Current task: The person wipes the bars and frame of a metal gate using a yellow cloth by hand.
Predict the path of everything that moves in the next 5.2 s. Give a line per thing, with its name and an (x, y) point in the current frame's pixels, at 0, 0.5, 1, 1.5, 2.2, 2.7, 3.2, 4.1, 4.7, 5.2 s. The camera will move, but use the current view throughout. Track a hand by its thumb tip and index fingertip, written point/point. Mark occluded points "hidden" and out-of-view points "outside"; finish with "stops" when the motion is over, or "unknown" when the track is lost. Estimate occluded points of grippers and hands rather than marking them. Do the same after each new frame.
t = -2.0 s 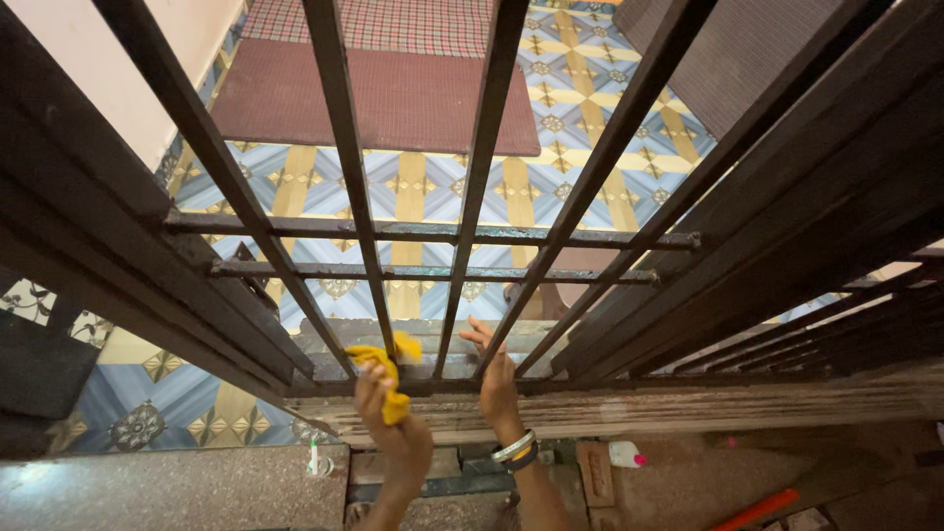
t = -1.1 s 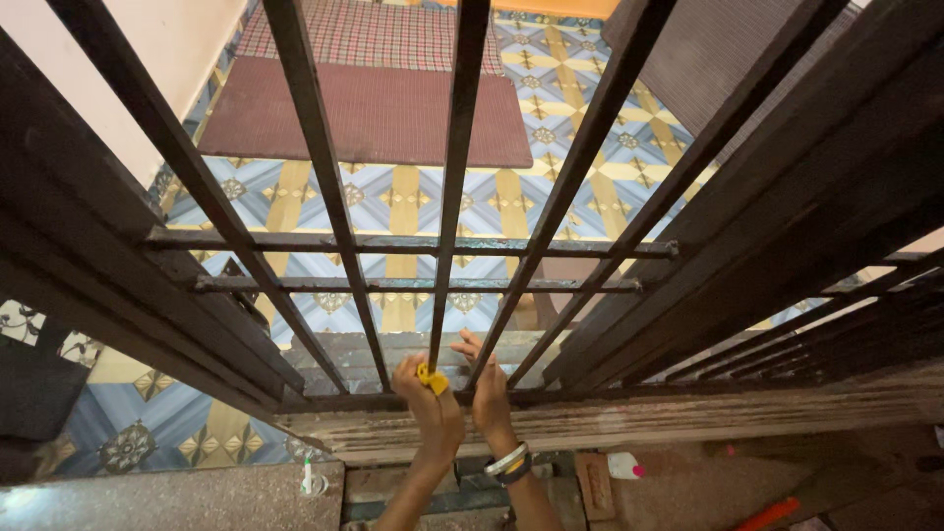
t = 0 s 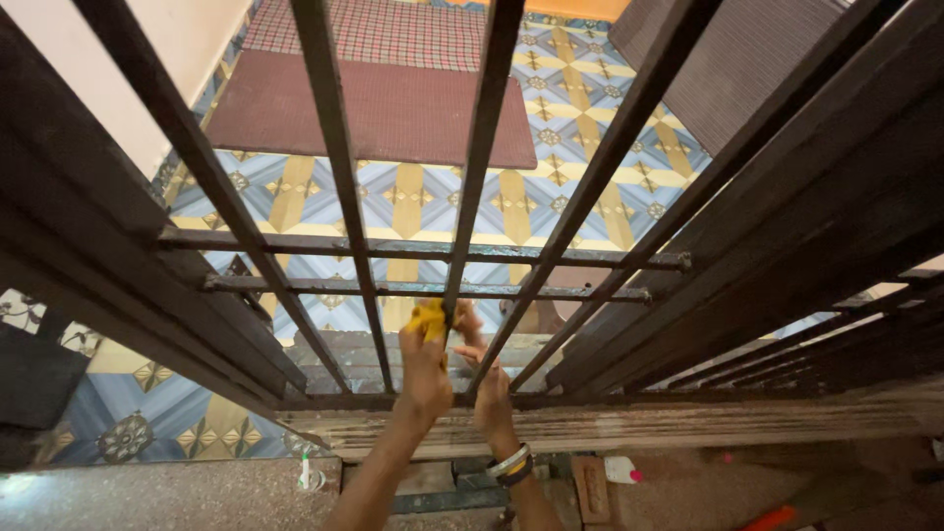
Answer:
yellow cloth: (429, 320) (432, 349) (436, 327) (441, 357) (450, 367) (444, 332) (454, 346) (467, 421) (497, 345) (482, 376)
left hand: (445, 337)/(461, 311) (419, 357)/(449, 362) (455, 349)/(447, 310) (423, 345)/(436, 328) (431, 359)/(446, 360) (453, 361)/(436, 324) (471, 377)/(432, 312) (469, 414)/(462, 393) (532, 346)/(493, 314) (499, 383)/(485, 354)
right hand: (496, 359)/(461, 345) (497, 356)/(464, 340) (498, 359)/(463, 346) (501, 361)/(462, 349) (501, 363)/(462, 352) (499, 363)/(460, 352) (493, 360)/(461, 352) (491, 366)/(465, 348) (507, 365)/(468, 345) (482, 369)/(480, 341)

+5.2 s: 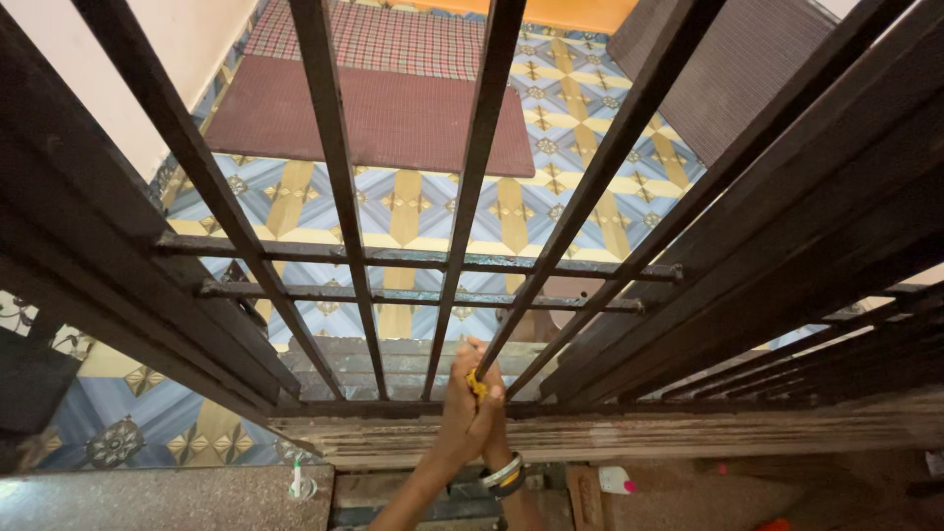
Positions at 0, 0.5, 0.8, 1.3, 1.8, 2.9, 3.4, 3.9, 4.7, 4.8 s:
yellow cloth: (475, 383) (470, 389) (474, 384) (506, 331) (455, 383) (458, 378) (454, 370) (445, 377) (466, 377) (465, 381)
left hand: (492, 390)/(478, 361) (481, 395)/(470, 363) (459, 377)/(488, 371) (516, 366)/(494, 289) (490, 396)/(489, 366) (451, 404)/(446, 368) (411, 416)/(401, 398) (380, 382)/(411, 362) (377, 326)/(396, 326) (381, 324)/(399, 325)
right hand: (475, 376)/(474, 349) (516, 367)/(503, 336) (520, 359)/(495, 332) (514, 365)/(490, 337) (482, 388)/(500, 344) (445, 426)/(456, 388) (443, 390)/(441, 368) (442, 402)/(438, 378) (481, 387)/(484, 373) (479, 399)/(481, 382)

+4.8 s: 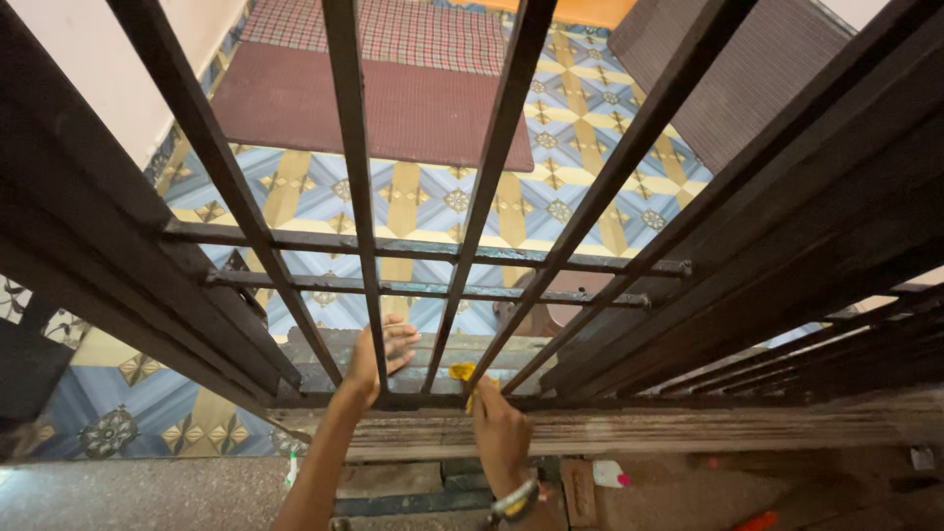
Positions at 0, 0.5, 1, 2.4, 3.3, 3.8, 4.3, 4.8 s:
yellow cloth: (465, 376) (464, 370) (468, 369) (483, 365) (471, 381) (475, 370) (471, 375) (468, 387)
left hand: (379, 318)/(398, 319) (385, 321)/(400, 326) (369, 328)/(401, 325) (395, 362)/(391, 345) (406, 379)/(377, 363) (410, 374)/(424, 318) (425, 376)/(432, 322) (434, 388)/(439, 334)
right hand: (478, 395)/(480, 377) (478, 392)/(481, 371) (477, 385)/(480, 368) (495, 377)/(497, 353) (476, 388)/(488, 368) (483, 379)/(501, 356) (478, 381)/(498, 359) (474, 403)/(479, 380)

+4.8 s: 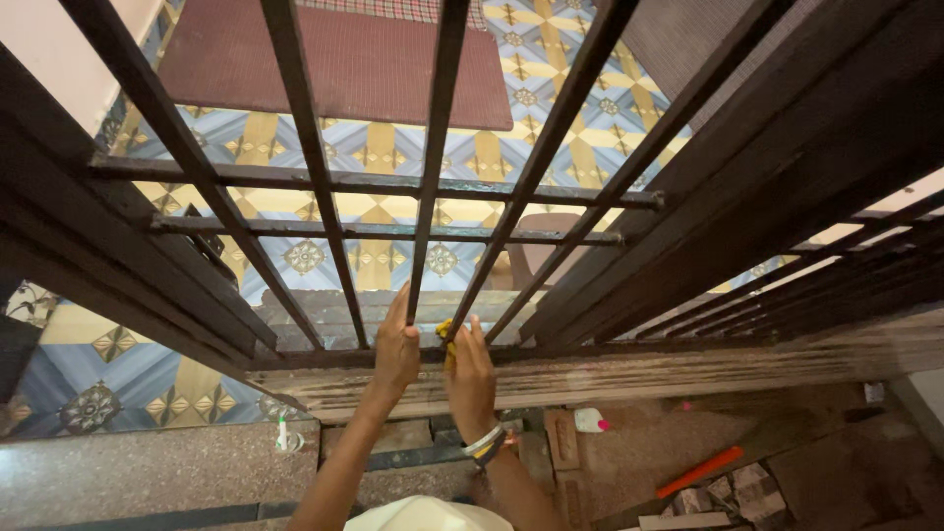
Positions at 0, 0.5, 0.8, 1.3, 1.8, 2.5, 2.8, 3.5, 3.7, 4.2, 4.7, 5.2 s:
yellow cloth: (447, 333) (448, 334) (482, 351) (492, 340) (493, 333) (489, 325) (487, 330) (488, 324) (486, 326) (486, 325) (480, 323) (490, 341)
left hand: (410, 331)/(415, 280) (425, 318)/(421, 286) (429, 312)/(423, 289) (429, 313)/(426, 296) (427, 309)/(428, 298) stops
right hand: (453, 348)/(457, 325) (455, 353)/(453, 329) (496, 359)/(502, 335) (498, 347)/(506, 328) (496, 344)/(506, 323) (495, 330)/(504, 315) (496, 335)/(503, 320) (496, 333)/(505, 314) (494, 335)/(502, 319) (496, 333)/(503, 319) (491, 334)/(496, 315) (493, 355)/(502, 335)

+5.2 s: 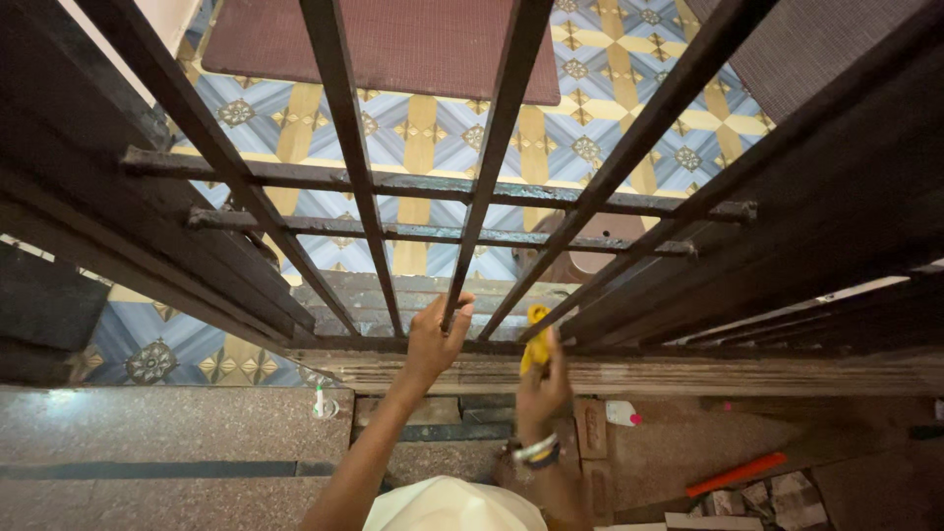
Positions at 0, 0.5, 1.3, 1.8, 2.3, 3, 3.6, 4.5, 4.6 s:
yellow cloth: (535, 339) (499, 334) (493, 349) (507, 332) (499, 341) (509, 325) (501, 335) (498, 324) (501, 321)
left hand: (469, 306)/(468, 297) (470, 308)/(469, 297) (474, 314)/(474, 302) (476, 315)/(478, 305) (471, 310)/(479, 306) (476, 315)/(476, 266) (473, 320)/(478, 287) (469, 326)/(477, 322) (467, 326)/(475, 323)
right hand: (538, 353)/(549, 334) (494, 355)/(500, 323) (497, 362)/(500, 322) (519, 335)/(510, 318) (512, 340)/(509, 318) (511, 342)/(516, 312) (505, 346)/(523, 310) (506, 324)/(512, 302) (509, 324)/(517, 300)

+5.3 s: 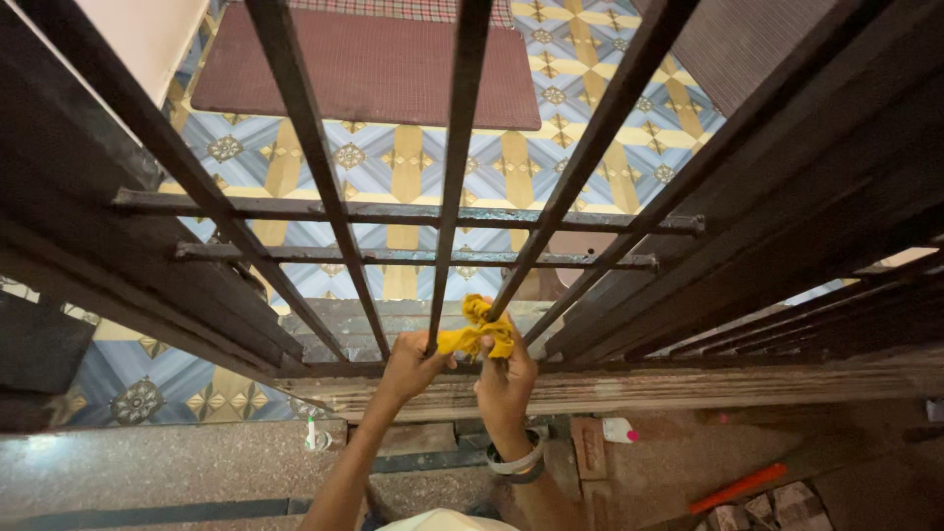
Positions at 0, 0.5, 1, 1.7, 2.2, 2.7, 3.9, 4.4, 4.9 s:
yellow cloth: (478, 330) (477, 325) (486, 313) (484, 315) (486, 306) (437, 405) (434, 326) (425, 334) (432, 338)
left hand: (453, 345)/(452, 347) (454, 344)/(450, 348) (454, 339)/(448, 356) (454, 340)/(447, 357) (451, 342)/(446, 359) (452, 357)/(450, 347) (454, 371)/(451, 324) (445, 363)/(448, 333) (445, 361)/(441, 338)
right hand: (486, 336)/(491, 309) (486, 330)/(494, 304) (492, 324)/(504, 295) (484, 327)/(512, 296) (492, 315)/(512, 285) (447, 405)/(453, 378) (462, 301)/(425, 287) (441, 322)/(422, 313) (422, 326)/(419, 319)

